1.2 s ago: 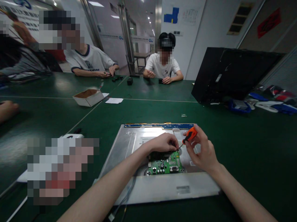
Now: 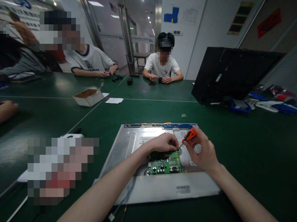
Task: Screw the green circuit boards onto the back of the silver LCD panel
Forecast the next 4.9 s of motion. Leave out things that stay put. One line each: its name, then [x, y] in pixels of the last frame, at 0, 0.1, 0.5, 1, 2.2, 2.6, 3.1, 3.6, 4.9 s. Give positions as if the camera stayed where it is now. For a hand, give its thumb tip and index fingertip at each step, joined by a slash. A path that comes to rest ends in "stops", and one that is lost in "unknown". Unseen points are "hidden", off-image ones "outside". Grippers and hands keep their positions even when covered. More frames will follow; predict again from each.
right hand: [186, 142]/[194, 126] [185, 142]/[194, 127] [187, 142]/[194, 126] [186, 143]/[193, 125] [187, 141]/[197, 129] [188, 141]/[196, 128] [188, 140]/[196, 129] [188, 142]/[199, 133] [192, 140]/[193, 128]

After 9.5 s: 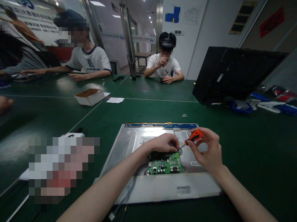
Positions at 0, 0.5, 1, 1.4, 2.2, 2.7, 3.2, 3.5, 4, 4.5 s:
orange and black screwdriver: [193, 138] [190, 135] [192, 137] [193, 136] [194, 137] [187, 131] [187, 133] stops
right hand: [190, 142]/[199, 129] [193, 139]/[194, 126] [190, 139]/[196, 127] [190, 141]/[199, 126] [188, 141]/[198, 127] [180, 127]/[186, 128] [183, 134]/[186, 133] [180, 138]/[184, 135] [181, 136]/[183, 133] [183, 132]/[185, 131]

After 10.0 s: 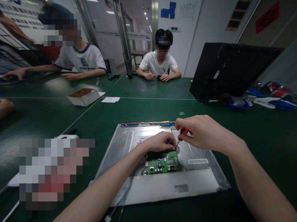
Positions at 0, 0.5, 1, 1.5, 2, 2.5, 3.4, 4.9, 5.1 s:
orange and black screwdriver: [182, 133] [182, 134] [182, 132] [184, 131] [190, 126] [193, 124] [194, 125] [198, 147] [197, 152]
left hand: [174, 150]/[175, 150] [174, 150]/[175, 150] [174, 149]/[176, 150] [174, 150]/[175, 149] [173, 138]/[174, 138] [152, 143]/[150, 141] [177, 174]/[180, 174] [178, 172]/[180, 171] [178, 172]/[180, 172]
right hand: [181, 135]/[178, 132] [182, 135]/[179, 132] [181, 134]/[179, 130] [181, 133]/[181, 129] [187, 129]/[188, 125] [190, 128]/[191, 123] [191, 128]/[191, 122] [199, 150]/[197, 147] [200, 154]/[199, 154]

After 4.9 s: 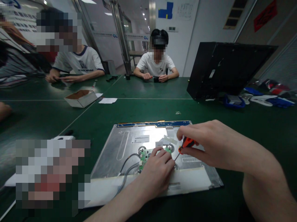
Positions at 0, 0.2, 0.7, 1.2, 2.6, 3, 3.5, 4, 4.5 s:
orange and black screwdriver: [185, 146] [185, 150] [183, 154] [181, 157] [182, 156] [181, 158] stops
right hand: [186, 148]/[184, 145] [187, 152]/[186, 152] [183, 156]/[184, 158] [180, 159]/[180, 160] [180, 157]/[179, 157] [184, 159]/[177, 159] stops

